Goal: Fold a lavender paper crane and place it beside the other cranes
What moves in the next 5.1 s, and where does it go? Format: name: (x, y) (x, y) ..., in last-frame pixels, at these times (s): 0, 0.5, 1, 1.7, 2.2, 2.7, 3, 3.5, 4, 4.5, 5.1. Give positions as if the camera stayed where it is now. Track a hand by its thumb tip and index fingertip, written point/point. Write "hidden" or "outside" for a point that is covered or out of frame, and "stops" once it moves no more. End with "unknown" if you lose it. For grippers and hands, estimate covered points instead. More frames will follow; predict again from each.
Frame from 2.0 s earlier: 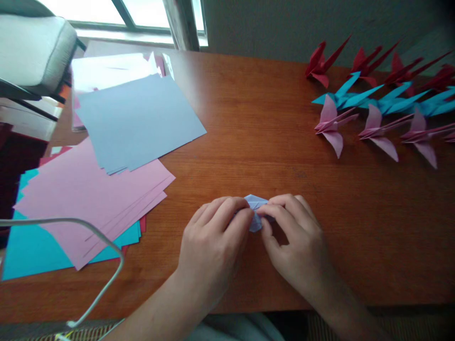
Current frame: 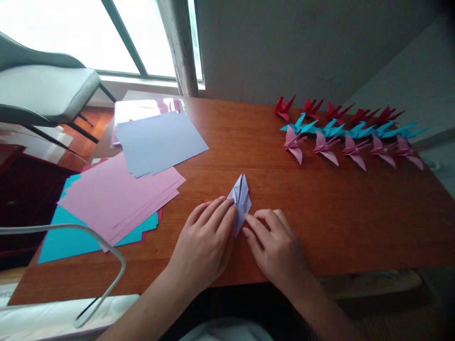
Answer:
folded lavender paper: (240, 201) (243, 202) (239, 206) (237, 208) (238, 208) (240, 212) (240, 211) (243, 208) stops
left hand: (232, 229)/(239, 208) (230, 222)/(241, 208) (228, 224)/(240, 210) (225, 225)/(236, 214) (230, 223)/(237, 208) (220, 212)/(233, 203) (226, 211)/(236, 200) (235, 218)/(241, 210) (233, 223)/(241, 216) (236, 217)/(241, 214) (236, 213)/(242, 213)
right hand: (248, 229)/(242, 216) (252, 224)/(241, 212) (248, 226)/(237, 213) (250, 225)/(237, 216) (253, 221)/(241, 213) (249, 217)/(244, 207) (251, 207)/(246, 201) (251, 208)/(243, 202) (250, 223)/(243, 220) (251, 216)/(246, 218) (251, 211)/(247, 215)

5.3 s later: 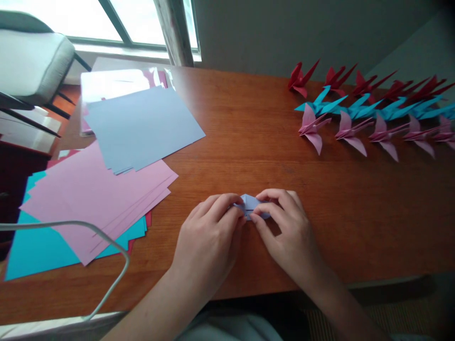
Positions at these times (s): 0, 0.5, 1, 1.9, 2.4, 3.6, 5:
left hand: (243, 215)/(245, 217) (240, 221)/(245, 220) (243, 224)/(244, 223) (243, 216)/(244, 217) (245, 215)/(245, 215) (243, 213)/(245, 215) (232, 217)/(246, 209)
right hand: (258, 213)/(254, 217) (258, 219)/(251, 220) (255, 223)/(252, 227) (258, 212)/(256, 216) (258, 212)/(254, 216) (259, 212)/(254, 215) (256, 213)/(253, 212)

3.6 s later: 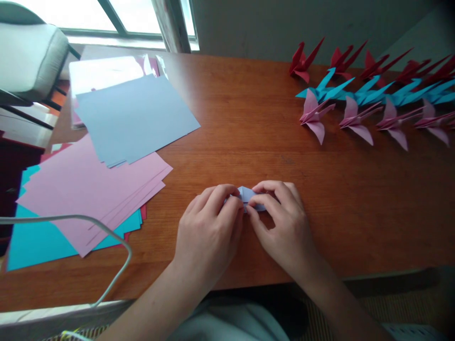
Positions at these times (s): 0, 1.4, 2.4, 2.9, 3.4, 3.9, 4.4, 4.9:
folded lavender paper: (246, 198) (245, 199) (243, 204) (233, 208) (234, 216) (237, 215) (237, 212) (237, 210)
left hand: (238, 206)/(241, 208) (227, 210)/(242, 202) (241, 244)/(242, 211) (223, 228)/(227, 200) (223, 235)/(234, 215) (225, 237)/(234, 221) (227, 233)/(235, 222) (231, 224)/(234, 221)
right hand: (256, 205)/(250, 208) (252, 206)/(249, 205) (249, 218)/(251, 194) (244, 230)/(232, 225) (244, 228)/(237, 220) (252, 226)/(238, 221) (246, 222)/(240, 225) (246, 217)/(242, 221)

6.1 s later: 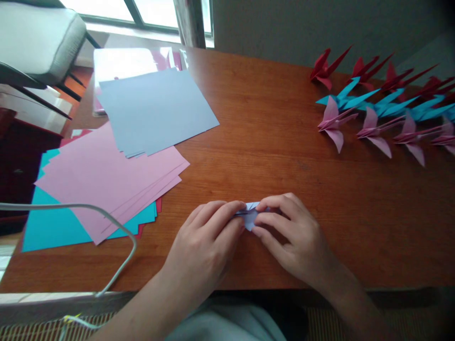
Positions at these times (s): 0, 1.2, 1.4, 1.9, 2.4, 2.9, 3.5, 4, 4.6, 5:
folded lavender paper: (250, 214) (251, 210) (251, 210) (252, 209) (255, 211) (254, 210) (251, 212) (243, 212) (244, 228) (249, 238)
left hand: (240, 231)/(246, 223) (244, 220)/(248, 215) (244, 220)/(248, 215) (246, 219)/(249, 213) (249, 219)/(251, 214) (248, 219)/(250, 215) (236, 225)/(245, 212) (238, 258)/(249, 234) (229, 267)/(249, 248) (224, 261)/(243, 245)
right hand: (258, 226)/(255, 228) (260, 214)/(256, 220) (260, 214)/(256, 220) (261, 214)/(256, 221) (267, 217)/(256, 215) (262, 216)/(259, 215) (260, 215)/(260, 216) (260, 219)/(251, 214) (252, 222)/(252, 225) (258, 237)/(257, 241)

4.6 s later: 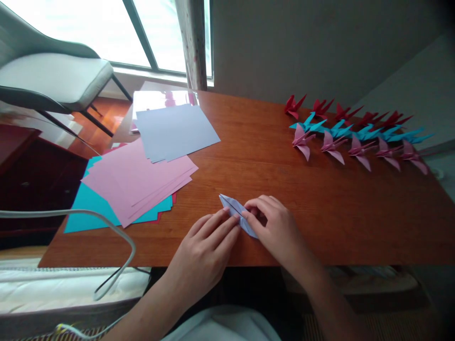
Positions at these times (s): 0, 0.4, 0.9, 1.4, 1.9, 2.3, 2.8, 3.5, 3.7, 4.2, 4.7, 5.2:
folded lavender paper: (240, 215) (244, 221) (251, 214) (250, 219) (249, 212) (246, 212) (242, 204) (243, 205) (244, 208) (244, 208) (247, 213) (251, 212)
left hand: (229, 243)/(244, 229) (225, 239)/(239, 223) (249, 226)/(248, 237) (250, 226)/(247, 240) (247, 222)/(248, 231) (245, 221)/(247, 229) (242, 221)/(246, 227) (239, 223)/(250, 227) (243, 223)/(252, 225) (242, 224)/(247, 230) (240, 221)/(248, 215) (239, 227)/(241, 225)
right hand: (246, 211)/(246, 214) (251, 221)/(250, 224) (255, 222)/(256, 221) (254, 222)/(250, 227) (257, 218)/(256, 217) (255, 218)/(253, 218) (252, 218)/(246, 216) (248, 221)/(244, 215) (251, 223)/(245, 213) (257, 221)/(248, 215) (255, 222)/(247, 219) (249, 225)/(241, 217)

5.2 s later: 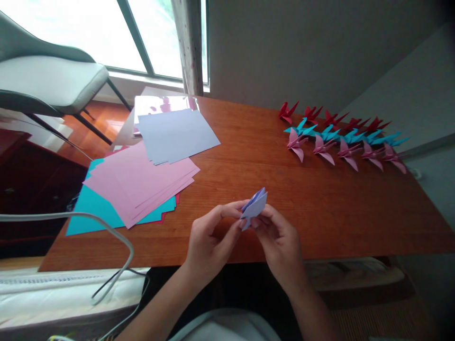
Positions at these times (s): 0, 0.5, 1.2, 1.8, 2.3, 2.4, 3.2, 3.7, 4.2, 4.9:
folded lavender paper: (254, 208) (252, 208) (247, 212) (252, 226) (248, 220) (243, 215) (252, 196) (277, 180) (251, 199) (263, 210)
left hand: (243, 223)/(244, 220) (243, 223)/(239, 216) (242, 220)/(239, 206) (252, 225)/(249, 234) (252, 223)/(247, 231) (248, 218)/(243, 226) (256, 226)/(251, 231) (257, 230)/(254, 237) (249, 218)/(252, 225) (261, 218)/(265, 233)
right hand: (252, 221)/(245, 213) (250, 221)/(243, 210) (247, 221)/(243, 218) (256, 205)/(255, 212) (250, 203)/(249, 204) (244, 209)/(243, 210) (252, 202)/(253, 213) (272, 186)/(274, 197) (247, 209)/(245, 215) (261, 200)/(254, 203)

